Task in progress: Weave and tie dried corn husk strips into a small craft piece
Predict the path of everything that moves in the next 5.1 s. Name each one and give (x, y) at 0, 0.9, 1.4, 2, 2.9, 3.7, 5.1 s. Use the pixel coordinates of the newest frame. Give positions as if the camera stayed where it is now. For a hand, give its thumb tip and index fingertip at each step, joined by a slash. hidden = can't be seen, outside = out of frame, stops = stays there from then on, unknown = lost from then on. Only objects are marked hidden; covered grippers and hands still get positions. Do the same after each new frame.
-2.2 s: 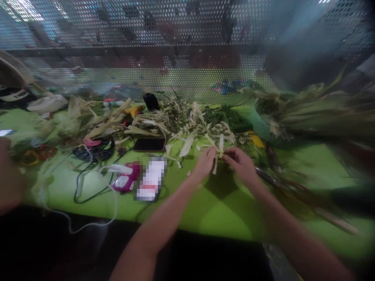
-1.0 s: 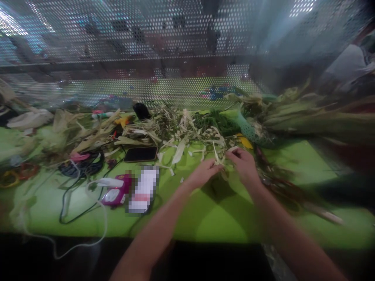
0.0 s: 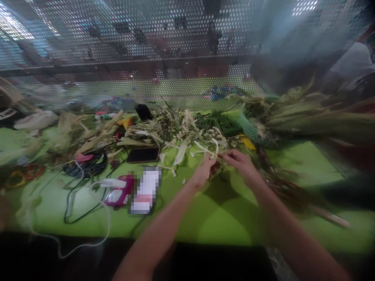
woven corn husk strips: (216, 156) (223, 159) (225, 161) (225, 162) (214, 159) stops
left hand: (218, 159)/(219, 158) (223, 160)/(223, 167) (226, 165)/(227, 170) (231, 173)/(234, 175) (214, 154)/(213, 158) (213, 155)/(213, 155) (211, 154)/(212, 155)
right hand: (223, 156)/(226, 159) (224, 156)/(225, 158) (227, 155)/(229, 145) (224, 156)/(225, 159) (225, 156)/(226, 158) (214, 170)/(219, 176) (216, 165)/(215, 166)

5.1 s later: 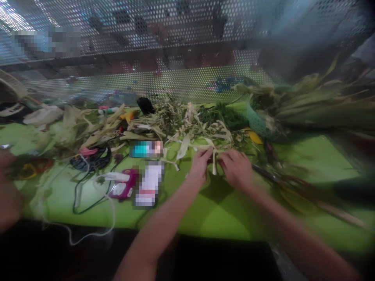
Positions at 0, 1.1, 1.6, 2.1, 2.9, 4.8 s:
woven corn husk strips: (214, 154) (218, 152) (226, 157) (218, 153) stops
left hand: (215, 148)/(215, 149) (219, 150)/(219, 154) (229, 157)/(230, 159) (220, 151)/(220, 154) (224, 157)/(220, 153) (221, 154)/(226, 156)
right hand: (220, 160)/(219, 161) (223, 156)/(223, 153) (227, 151)/(231, 154) (227, 153)/(226, 151) (224, 157)/(223, 158) unknown

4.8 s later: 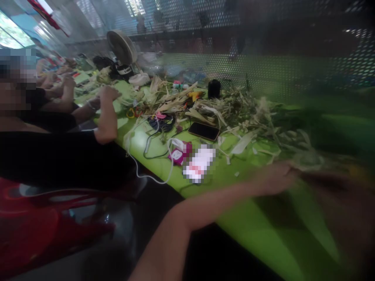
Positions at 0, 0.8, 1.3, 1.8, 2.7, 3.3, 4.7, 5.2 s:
woven corn husk strips: (295, 165) (297, 168) (292, 173) (303, 177) (293, 175) (297, 176) (289, 171) (286, 165)
left hand: (301, 172)/(302, 176) (301, 174)/(302, 179) (293, 181)/(292, 182) (299, 180)/(295, 189) (284, 177)/(292, 183) (295, 173)/(293, 179) (304, 178)/(292, 179) (287, 157)/(281, 160)

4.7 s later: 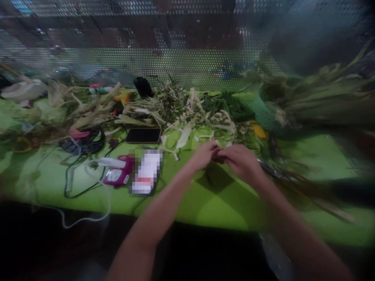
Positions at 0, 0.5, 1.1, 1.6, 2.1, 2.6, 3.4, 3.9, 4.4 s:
woven corn husk strips: (218, 148) (215, 145) (218, 143) (212, 144) (220, 145) (221, 145) (232, 157) (222, 145) (224, 143)
left hand: (227, 149)/(222, 153) (214, 138)/(213, 141) (215, 139)/(216, 142) (209, 136)/(209, 141) (218, 140)/(217, 140) (223, 140)/(219, 145) (235, 161)/(234, 164) (224, 141)/(222, 144) unknown
right hand: (225, 156)/(217, 157) (223, 152)/(222, 152) (219, 153)/(223, 156) (222, 157)/(223, 160) (224, 147)/(225, 148) (230, 145)/(233, 149) (233, 142)/(236, 144) (231, 144)/(231, 147) (232, 140)/(233, 144)

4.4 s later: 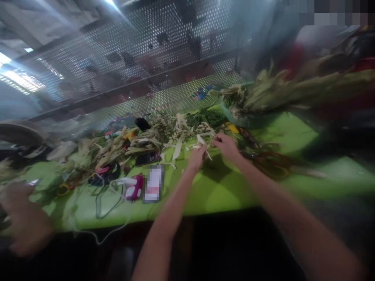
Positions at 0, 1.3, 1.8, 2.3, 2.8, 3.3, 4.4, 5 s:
woven corn husk strips: (206, 145) (205, 160) (208, 159) (206, 158) (203, 161) (214, 163) (218, 165) (221, 170)
right hand: (211, 141)/(213, 144) (217, 155)/(217, 156) (215, 158)/(217, 159) (218, 159)/(222, 156) (213, 172)/(216, 175) (217, 160)/(219, 163) (218, 160)/(220, 159) (218, 160)/(218, 159)

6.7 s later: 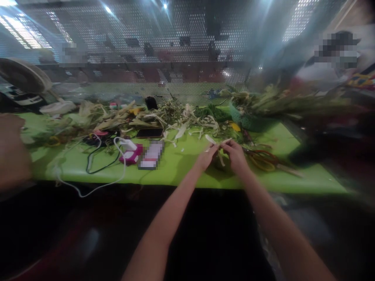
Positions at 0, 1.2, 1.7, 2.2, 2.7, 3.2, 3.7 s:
left hand: (219, 145)/(218, 150) (225, 154)/(228, 157) (216, 143)/(217, 149) (221, 148)/(221, 150) (214, 144)/(213, 145) stops
right hand: (221, 144)/(223, 147) (220, 145)/(222, 145) (222, 142)/(225, 140) (225, 140)/(229, 141) (216, 148)/(217, 148) (214, 150)/(217, 147) (215, 151)/(216, 149)

